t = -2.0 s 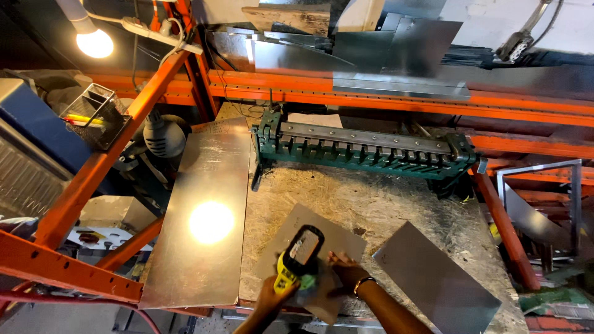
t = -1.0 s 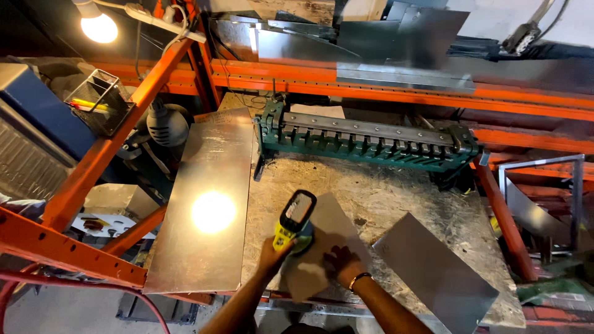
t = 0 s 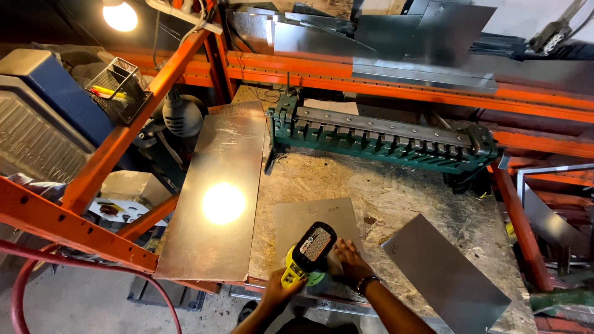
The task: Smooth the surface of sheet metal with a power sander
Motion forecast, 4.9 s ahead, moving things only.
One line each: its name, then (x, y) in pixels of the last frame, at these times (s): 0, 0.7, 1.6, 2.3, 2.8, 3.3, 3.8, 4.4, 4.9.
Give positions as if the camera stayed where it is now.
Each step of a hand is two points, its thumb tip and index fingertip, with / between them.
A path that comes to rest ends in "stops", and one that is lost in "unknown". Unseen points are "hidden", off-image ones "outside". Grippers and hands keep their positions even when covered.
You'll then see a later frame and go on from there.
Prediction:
yellow and black power sander: (309, 256) (303, 223) (311, 253) (316, 222) (308, 245) (319, 246) (311, 217) (311, 250) (312, 259)
small rectangular metal sheet: (318, 246) (326, 246) stops
left hand: (307, 281)/(302, 282) (306, 245)/(301, 248) (310, 278)/(304, 278) (315, 244)/(311, 246) (309, 270)/(304, 275) (316, 269)/(310, 272) (311, 238)/(307, 240) (309, 277)/(304, 278) (305, 284)/(300, 283)
right hand: (332, 279)/(334, 246) (328, 274)/(339, 243) (333, 283)/(340, 246) (326, 282)/(338, 244) (324, 292)/(336, 250) (330, 305)/(337, 256) (335, 265)/(336, 238) (331, 280)/(339, 248) (332, 287)/(341, 253)

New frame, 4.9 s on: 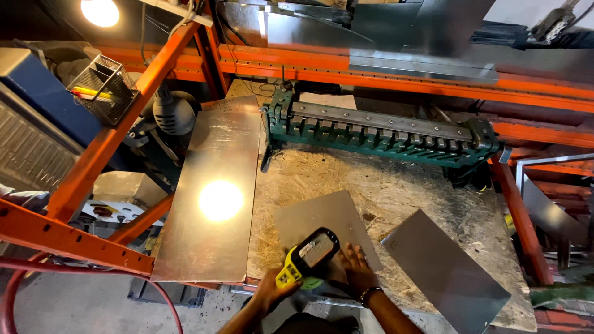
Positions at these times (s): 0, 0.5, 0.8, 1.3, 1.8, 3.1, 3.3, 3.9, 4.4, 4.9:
yellow and black power sander: (309, 259) (310, 218) (310, 223) (315, 250) (285, 208) (317, 222) (315, 217) (309, 239) (314, 228) (312, 244)
left hand: (302, 284)/(297, 283) (309, 240)/(305, 241) (312, 247)/(306, 251) (309, 277)/(304, 277) (292, 230)/(288, 235) (315, 247)/(313, 248) (316, 242)/(314, 241) (308, 267)/(304, 268) (312, 257)/(307, 257) (308, 272)/(303, 268)
right hand: (330, 284)/(338, 250) (326, 278)/(332, 254) (339, 269)/(337, 259) (333, 273)/(336, 252) (328, 278)/(330, 253) (323, 275)/(343, 245) (321, 275)/(342, 246) (322, 279)/(342, 246) (324, 279)/(341, 247) (327, 291)/(337, 246)

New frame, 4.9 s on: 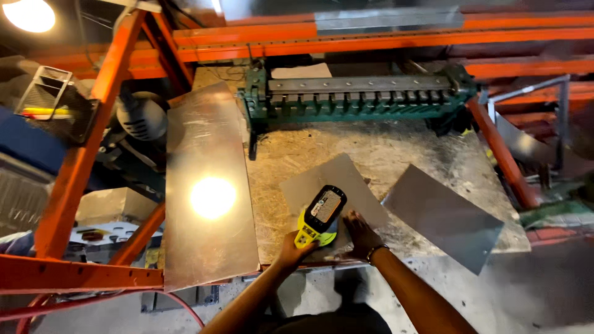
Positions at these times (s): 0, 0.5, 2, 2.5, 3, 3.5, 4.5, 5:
yellow and black power sander: (319, 217) (321, 222) (332, 207) (333, 198) (346, 193) (339, 191) (347, 202) (348, 190)
small rectangular metal sheet: (332, 205) (333, 207) (342, 205) (346, 205) (343, 206) (340, 207) (337, 208) (333, 204)
left hand: (322, 245)/(315, 242) (325, 247)/(319, 249) (338, 235)/(331, 236) (339, 223)/(333, 226) (351, 217)/(344, 220) (345, 214)/(338, 218) (351, 228)/(345, 229) (354, 216)/(346, 218)
right hand: (340, 258)/(341, 214) (350, 227)/(347, 209) (351, 240)/(356, 213) (353, 248)/(357, 218) (354, 251)/(359, 221) (356, 252)/(361, 221) stops

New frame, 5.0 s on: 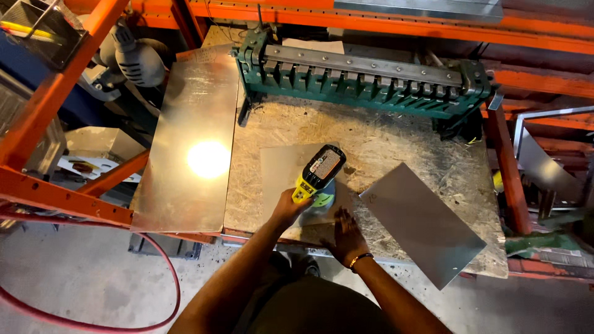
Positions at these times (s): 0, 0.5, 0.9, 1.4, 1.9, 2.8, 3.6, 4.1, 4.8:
yellow and black power sander: (319, 175) (302, 167) (285, 180) (294, 197) (285, 173) (268, 167) (291, 174) (286, 175) (312, 175)
small rectangular metal sheet: (307, 188) (301, 185) (295, 186) (293, 189) (289, 189) (290, 182) (302, 180) (305, 182) (320, 190)
left hand: (318, 202)/(311, 203) (301, 192)/(295, 195) (286, 207)/(279, 210) (292, 227)/(286, 226) (288, 198)/(280, 203) (275, 191)/(268, 195) (299, 199)/(292, 203) (298, 201)/(291, 206) (315, 200)/(312, 197)
right hand: (319, 242)/(336, 212) (317, 235)/(334, 210) (314, 231)/(332, 205) (310, 242)/(330, 206) (314, 237)/(329, 202) (291, 255)/(286, 224) (297, 220)/(322, 198) (302, 231)/(325, 204) (309, 235)/(336, 211)

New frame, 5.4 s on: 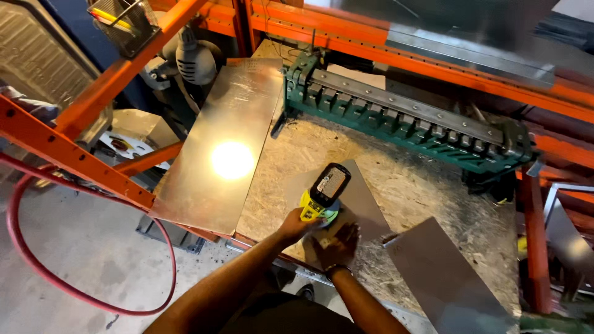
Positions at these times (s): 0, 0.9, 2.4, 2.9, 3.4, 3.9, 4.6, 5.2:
yellow and black power sander: (324, 195) (308, 203) (306, 201) (303, 196) (306, 189) (323, 186) (331, 180) (339, 184)
small rectangular metal sheet: (336, 213) (320, 214) (313, 218) (313, 220) (311, 221) (307, 230) (321, 234) (321, 237)
left hand: (325, 222)/(321, 220) (305, 231)/(305, 228) (300, 221)/(294, 227) (298, 217)/(297, 222) (302, 208)/(296, 213) (320, 203)/(309, 212) (329, 198)/(322, 206) (335, 199)/(331, 207)
right hand: (308, 239)/(349, 222) (322, 266)/(340, 219) (304, 240)/(337, 217) (298, 239)/(334, 211) (284, 238)/(331, 219) (289, 254)/(329, 218) (311, 266)/(339, 224) (318, 267)/(339, 223)

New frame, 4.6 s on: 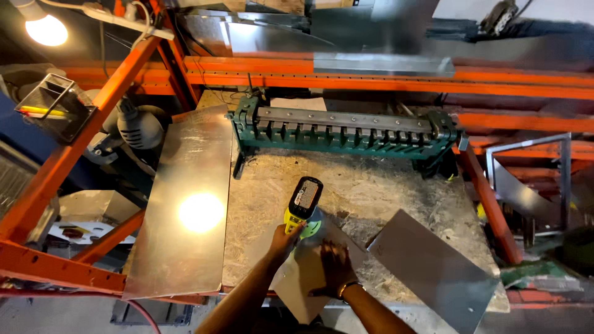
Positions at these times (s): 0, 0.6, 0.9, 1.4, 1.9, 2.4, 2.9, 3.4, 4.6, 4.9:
yellow and black power sander: (303, 207) (311, 208) (309, 207) (315, 211) (310, 212) (313, 211) (318, 214) (307, 213) stops
left hand: (305, 224)/(301, 234) (311, 224)/(309, 232) (311, 224)/(308, 234) (314, 229)/(313, 237) (310, 227)/(303, 241) (311, 227)/(305, 239) (315, 230)/(312, 238) (306, 228)/(303, 239) stops
right hand: (307, 296)/(321, 246) (314, 296)/(321, 245) (319, 298)/(322, 246) (322, 293)/(326, 243) (328, 278)/(329, 248) (326, 292)/(328, 244) (327, 297)/(338, 239) (334, 282)/(333, 235) (334, 252)/(324, 229) (341, 256)/(325, 229)

